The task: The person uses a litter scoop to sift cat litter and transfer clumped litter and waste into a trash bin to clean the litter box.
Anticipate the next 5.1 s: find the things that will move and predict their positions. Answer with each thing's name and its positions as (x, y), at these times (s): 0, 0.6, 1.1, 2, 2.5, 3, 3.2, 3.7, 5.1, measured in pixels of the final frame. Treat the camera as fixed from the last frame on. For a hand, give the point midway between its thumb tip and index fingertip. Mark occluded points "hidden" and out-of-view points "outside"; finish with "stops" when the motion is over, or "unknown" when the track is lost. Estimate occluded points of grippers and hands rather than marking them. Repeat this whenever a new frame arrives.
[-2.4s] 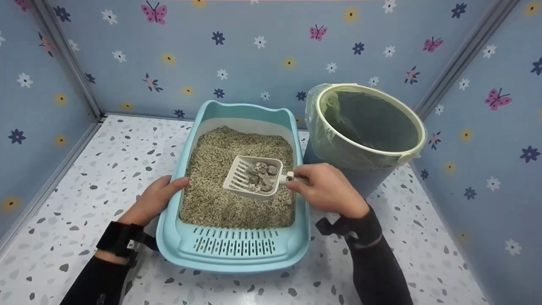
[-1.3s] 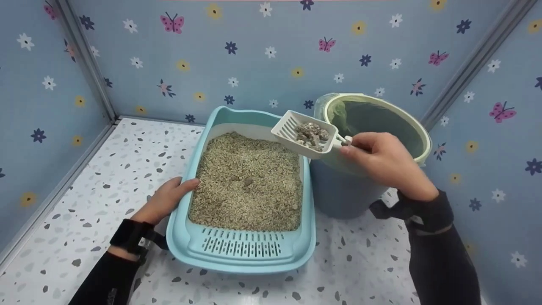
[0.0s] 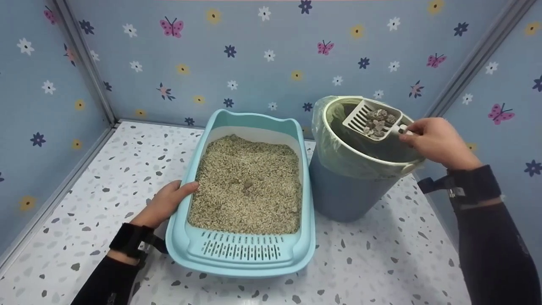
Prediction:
white slotted litter scoop: (375, 120) (374, 128) (378, 119) (307, 140) (277, 194) (284, 210) (284, 211) (283, 210) (258, 193)
bunch of gray-brown litter clumps: (379, 122) (370, 133) hidden hidden hidden hidden hidden hidden hidden
right hand: (393, 135) (400, 136) (402, 130) (332, 145) (295, 179) (284, 173) (281, 175) (276, 173) (272, 171)

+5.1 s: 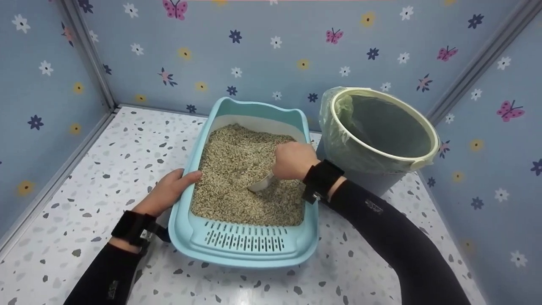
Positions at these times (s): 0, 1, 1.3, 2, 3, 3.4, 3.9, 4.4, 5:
white slotted litter scoop: (262, 184) (250, 174) (245, 174) (231, 170) (230, 150) (240, 142) (251, 147) (269, 155) (279, 161)
right hand: (276, 162) (262, 171) (257, 171) (244, 172) (246, 162) (258, 157) (270, 161) (291, 171) (299, 175)

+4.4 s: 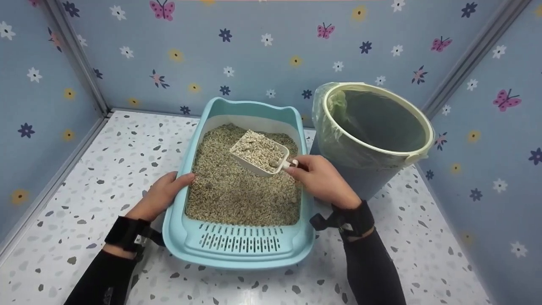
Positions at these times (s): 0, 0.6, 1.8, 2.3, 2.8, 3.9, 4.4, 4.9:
white slotted litter scoop: (262, 154) (272, 161) (272, 158) (268, 148) (262, 141) (261, 132) (265, 130) (263, 158)
right hand: (285, 170) (293, 174) (294, 170) (288, 162) (279, 157) (277, 151) (280, 151) (284, 170)

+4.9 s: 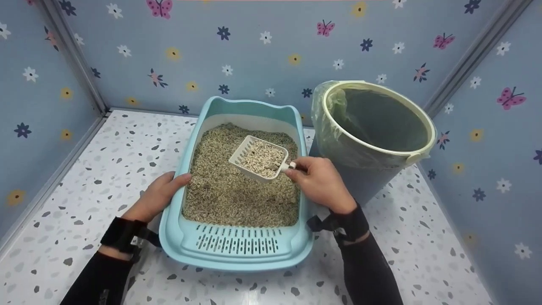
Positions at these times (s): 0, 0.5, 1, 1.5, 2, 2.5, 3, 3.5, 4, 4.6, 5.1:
white slotted litter scoop: (261, 158) (270, 182) (279, 186) (278, 176) (273, 165) (259, 163) (257, 151) (262, 138) (261, 143) (269, 175) (280, 180)
right hand: (283, 170) (293, 184) (300, 189) (296, 178) (293, 168) (280, 169) (278, 163) (282, 155) (281, 158) (291, 179) (305, 180)

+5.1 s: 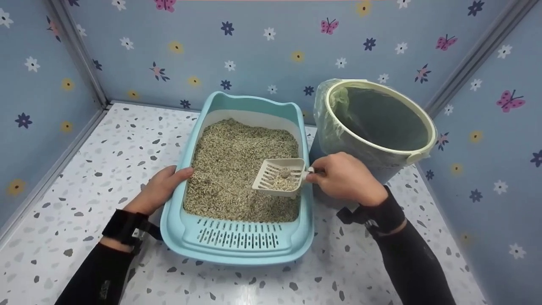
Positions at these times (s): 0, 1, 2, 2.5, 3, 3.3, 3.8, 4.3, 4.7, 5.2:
white slotted litter scoop: (281, 176) (282, 175) (248, 144) (251, 118) (252, 112) (255, 129) (272, 159) (278, 161) (278, 147) (314, 103)
right hand: (306, 176) (304, 167) (269, 157) (273, 137) (273, 129) (277, 139) (291, 162) (304, 164) (311, 153) (341, 121)

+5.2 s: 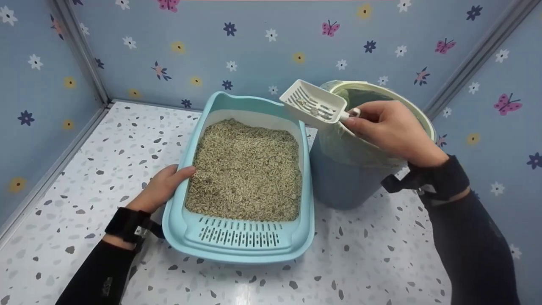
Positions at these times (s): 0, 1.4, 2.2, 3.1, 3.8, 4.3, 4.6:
white slotted litter scoop: (315, 104) (369, 107) (377, 86) (257, 142) (248, 168) stops
right hand: (342, 122) (401, 122) (395, 109) (274, 153) (264, 176) (274, 166) (293, 170)

